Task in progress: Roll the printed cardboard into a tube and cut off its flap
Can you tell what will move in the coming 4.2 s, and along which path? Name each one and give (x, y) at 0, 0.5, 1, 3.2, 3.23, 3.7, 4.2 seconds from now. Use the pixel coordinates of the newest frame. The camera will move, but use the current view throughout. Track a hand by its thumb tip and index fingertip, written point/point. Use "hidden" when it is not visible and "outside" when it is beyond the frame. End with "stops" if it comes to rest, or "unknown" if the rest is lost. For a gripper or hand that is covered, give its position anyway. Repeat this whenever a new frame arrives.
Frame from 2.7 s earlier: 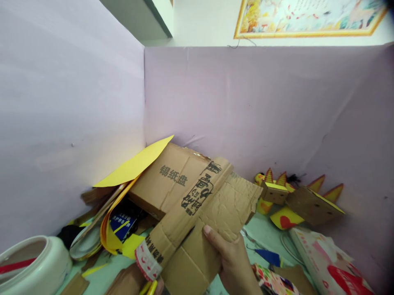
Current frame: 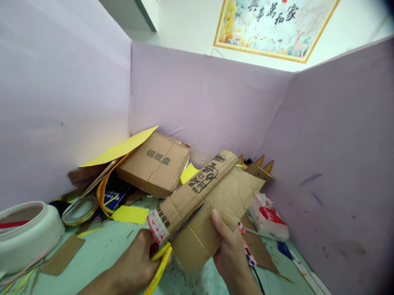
printed brown cardboard: (202, 202) (197, 202) (196, 202) (211, 214) (211, 214) (201, 254) (248, 210)
scissors with yellow and red handles: (163, 257) (160, 258) (161, 259) (133, 206) (132, 205) (178, 189) (181, 248)
left hand: (182, 258)/(186, 231) (185, 264)/(189, 231) (180, 262)/(179, 234) (160, 200)/(153, 189) (158, 199)/(153, 187) (194, 198)/(202, 185) (194, 243)/(199, 230)
right hand: (214, 211)/(217, 196) (211, 212)/(213, 195) (210, 213)/(215, 195) (232, 246)/(234, 226) (241, 253)/(240, 229) (225, 293)/(212, 230) (249, 211)/(254, 204)

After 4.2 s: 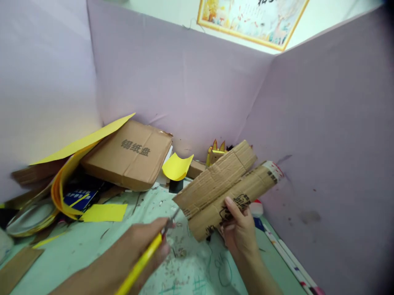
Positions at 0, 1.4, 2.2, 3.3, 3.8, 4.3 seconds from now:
printed brown cardboard: (227, 195) (229, 205) (227, 209) (230, 207) (232, 207) (235, 207)
scissors with yellow and red handles: (154, 244) (166, 248) (161, 239) (160, 238) (158, 238) (157, 242)
left hand: (168, 237)/(176, 222) (157, 259)/(178, 234) (163, 247)/(181, 226) (156, 248)/(172, 232) (157, 244)/(173, 231) (161, 257)/(177, 242)
right hand: (228, 197)/(233, 188) (238, 202)/(231, 198) (239, 202)/(233, 198) (241, 202)/(236, 196) (243, 200)/(237, 197) (245, 201)/(238, 195)

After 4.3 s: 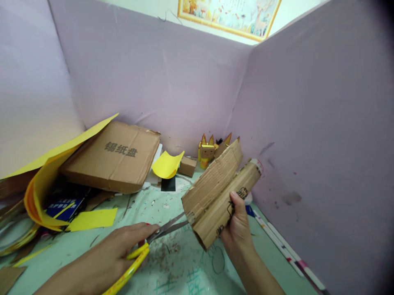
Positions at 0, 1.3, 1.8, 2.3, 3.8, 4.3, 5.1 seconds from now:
printed brown cardboard: (222, 197) (189, 206) (186, 205) (190, 204) stops
scissors with yellow and red handles: (147, 243) (147, 253) hidden hidden (147, 255) (146, 251) (145, 257)
left hand: (152, 256)/(167, 239) (148, 251)/(143, 265) unknown
right hand: (230, 190)/(225, 186) (199, 200)/(201, 189) (196, 204)/(197, 189) (197, 207)/(197, 190) (194, 209)/(196, 191) (196, 209)/(199, 190) (193, 212)/(200, 191)

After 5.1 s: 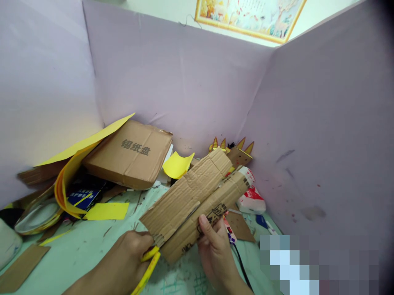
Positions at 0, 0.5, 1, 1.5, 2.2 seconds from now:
printed brown cardboard: (201, 206) (211, 203) (201, 209) (203, 211) (203, 217)
left hand: (152, 253)/(147, 268) (152, 259)/(163, 255) (140, 251)/(144, 263) (138, 241)/(151, 240) unknown
right hand: (205, 215)/(211, 194) (210, 212)/(214, 193) (206, 215)/(207, 194) (208, 214)/(207, 198) (212, 216)/(205, 208)

